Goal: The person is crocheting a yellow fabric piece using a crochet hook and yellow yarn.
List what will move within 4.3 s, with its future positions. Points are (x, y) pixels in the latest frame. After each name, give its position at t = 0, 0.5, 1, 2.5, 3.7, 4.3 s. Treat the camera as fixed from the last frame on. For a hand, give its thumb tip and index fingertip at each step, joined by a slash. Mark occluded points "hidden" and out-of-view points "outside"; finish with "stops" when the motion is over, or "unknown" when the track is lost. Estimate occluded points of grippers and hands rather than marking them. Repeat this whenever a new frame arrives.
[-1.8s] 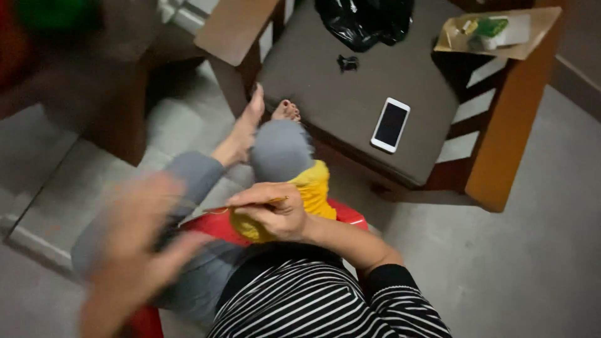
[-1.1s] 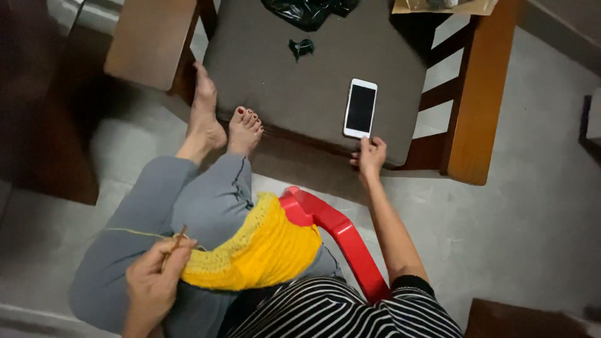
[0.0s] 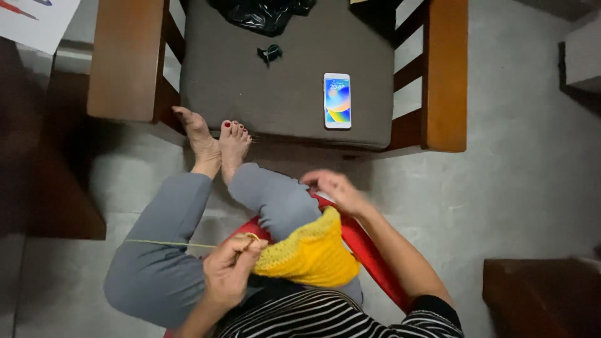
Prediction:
yellow crocheted fabric piece: (312, 255) (370, 312) (337, 298) (286, 252) (267, 207) (278, 208)
golden crochet hook: (246, 246) (332, 303) (310, 260) (184, 247) (254, 149) (258, 148)
yellow yarn strand: (178, 244) (213, 306) (190, 294) outside (214, 221) (223, 207)
left hand: (256, 247)/(260, 245) (325, 301)/(336, 301) (304, 267)/(311, 268) (192, 259)/(202, 263) (220, 265)/(215, 256) (267, 233)/(267, 239)
right hand: (318, 181)/(303, 180) (322, 179)/(299, 185) (325, 215)/(307, 225) (327, 230)/(321, 213) (241, 151)/(241, 152) (250, 146)/(251, 147)

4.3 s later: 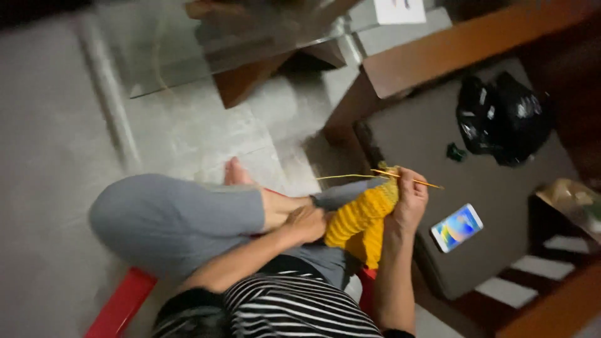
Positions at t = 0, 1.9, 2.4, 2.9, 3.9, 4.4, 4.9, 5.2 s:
yellow crocheted fabric piece: (362, 221) (355, 206) (357, 207) (352, 221) (358, 222) (346, 219) stops
golden crochet hook: (408, 178) (385, 167) (398, 167) (381, 189) (407, 196) (372, 191) (374, 190) (367, 189)
yellow yarn strand: (338, 177) (343, 167) (347, 164) (337, 182) (351, 193) (341, 180) (336, 182) (330, 188)
right hand: (406, 172)/(404, 172) (379, 159)/(380, 156) (398, 161)/(398, 159) (377, 180)/(376, 174) (410, 190)/(405, 185) (366, 184)/(362, 177) (369, 182)/(363, 182) (364, 182)/(356, 182)

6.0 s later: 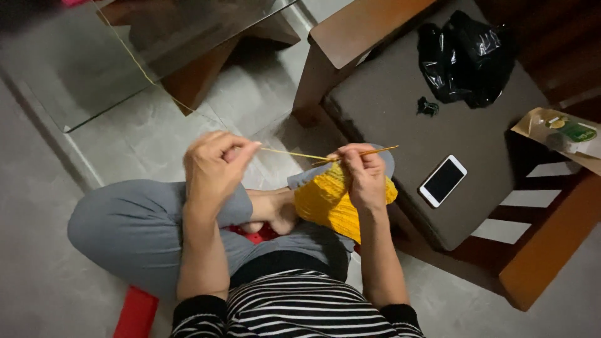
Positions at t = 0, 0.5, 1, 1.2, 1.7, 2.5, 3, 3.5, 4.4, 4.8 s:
yellow crocheted fabric piece: (331, 199) (335, 211) (343, 215) (335, 219) (335, 217) (332, 214) (331, 210) (336, 214) (331, 217) (330, 220)
golden crochet hook: (357, 154) (370, 172) (382, 175) (366, 182) (361, 171) (352, 172) (363, 173) (357, 192) (374, 179) (365, 179)
yellow yarn strand: (286, 152) (326, 186) (322, 194) (318, 173) (315, 162) (299, 155) (303, 154) (307, 159) stops
left hand: (258, 145)/(251, 149) (323, 191)/(325, 196) (326, 207)/(309, 210) (310, 192)/(320, 154) (328, 199)/(316, 138) (333, 193)/(296, 124) (333, 192)/(302, 127) (327, 192)/(296, 134) (312, 190)/(315, 137) (323, 192)/(313, 140)
right hand: (346, 149)/(340, 151) (353, 167)/(348, 169) (379, 171)/(370, 173) (357, 179)/(353, 180) (358, 166)/(349, 167) (357, 167)/(345, 163) (364, 171)/(354, 162) (339, 185)/(335, 175) (377, 175)/(360, 173) (369, 174)/(355, 173)

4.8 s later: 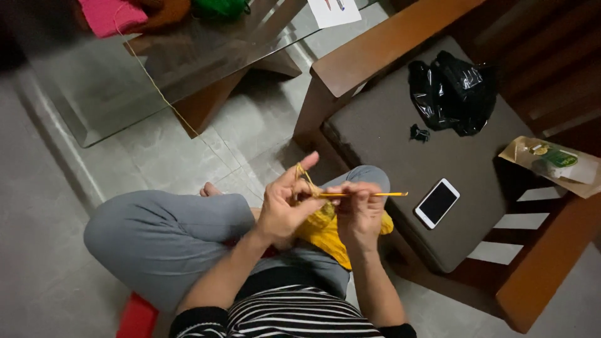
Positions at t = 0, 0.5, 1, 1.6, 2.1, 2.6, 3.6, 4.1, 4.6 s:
yellow crocheted fabric piece: (329, 233) (331, 231) (329, 231) (329, 236) (332, 238) (243, 332) (327, 207) (318, 209) (303, 248)
golden crochet hook: (361, 194) (357, 217) (372, 201) (350, 195) (365, 205) (416, 321) (394, 189) (395, 195) (456, 235)
yellow yarn strand: (305, 176) (312, 176) (307, 180) (304, 176) (305, 182) (304, 210) (363, 163) (226, 169) (246, 184)
left hand: (322, 206)/(314, 158) (328, 210)/(317, 163) (307, 201)/(313, 169) (327, 212)/(320, 164) (320, 193)/(325, 165) (339, 275)/(359, 263) (330, 173)/(353, 148) (306, 200)/(296, 153) (216, 226)/(243, 216)
right hand: (365, 190)/(352, 189) (337, 205)/(333, 197) (371, 197)/(359, 191) (353, 191)/(338, 191) (344, 198)/(333, 193) (381, 304)/(351, 257) (392, 181)/(393, 173) (395, 187)/(396, 179) (449, 239)/(458, 232)

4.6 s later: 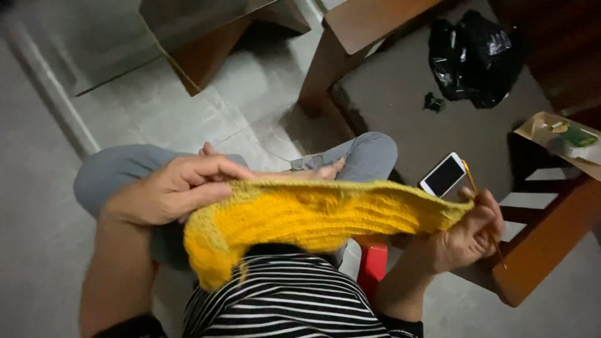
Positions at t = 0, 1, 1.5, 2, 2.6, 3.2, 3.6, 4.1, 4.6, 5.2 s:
yellow crocheted fabric piece: (319, 216) (317, 202) (305, 197) (332, 201) (311, 179) (335, 200) (337, 195) (350, 201) (345, 213) (335, 203)
golden crochet hook: (483, 211) (388, 191) (376, 224) (377, 261) (390, 219) (396, 187) (399, 171) (413, 185) (403, 196) (377, 174)
yellow yarn strand: (258, 146) (235, 127) (237, 121) (244, 116) (240, 114) (356, 181) (351, 172) (356, 174) (350, 193) (346, 168)
left hand: (228, 187)/(256, 179) (350, 177)/(353, 181) (346, 209)/(382, 185) (335, 212)/(331, 214) (349, 230)/(350, 221) (366, 186)/(369, 185) (337, 156)/(316, 180) (341, 187)/(333, 191) (340, 193)/(312, 199) (352, 167)/(329, 167)
right hand: (474, 215)/(485, 209) (393, 190)/(380, 186) (374, 233)/(361, 233) (369, 268)/(362, 269) (390, 225)/(376, 226) (393, 181)/(385, 182) (396, 165)/(386, 165) (412, 182)/(399, 185) (397, 197)/(382, 199) (377, 169)/(365, 172)

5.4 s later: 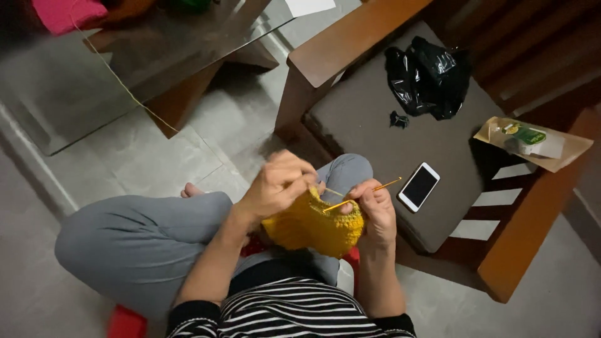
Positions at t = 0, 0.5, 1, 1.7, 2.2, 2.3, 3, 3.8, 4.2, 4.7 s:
yellow crocheted fabric piece: (315, 227) (315, 227) (317, 221) (319, 222) (324, 224) (327, 225) (332, 248) (345, 228) (408, 238) (351, 238)
golden crochet hook: (362, 194) (363, 196) (390, 198) (383, 193) (395, 200) (400, 203) (375, 230) (436, 219) (507, 249) (387, 205)
yellow yarn strand: (331, 191) (309, 169) (315, 182) (340, 200) (336, 194) (336, 201) (339, 210) (349, 196) (355, 154) (314, 187)
left hand: (317, 178)/(300, 193) (320, 202)/(279, 121) (261, 173)/(271, 181) (333, 211)/(346, 156) (310, 177)/(321, 181) (293, 200)/(288, 220) (328, 229)/(334, 165) (295, 184)/(304, 182) (222, 54)/(232, 53) (295, 134)/(313, 108)
right hand: (363, 188)/(352, 193) (364, 189)/(351, 196) (397, 194)/(380, 198) (377, 190)/(366, 194) (392, 197)/(378, 202) (399, 200)/(382, 205) (368, 232)/(356, 237) (447, 215)/(439, 214) (496, 272)/(530, 246) (385, 202)/(373, 209)

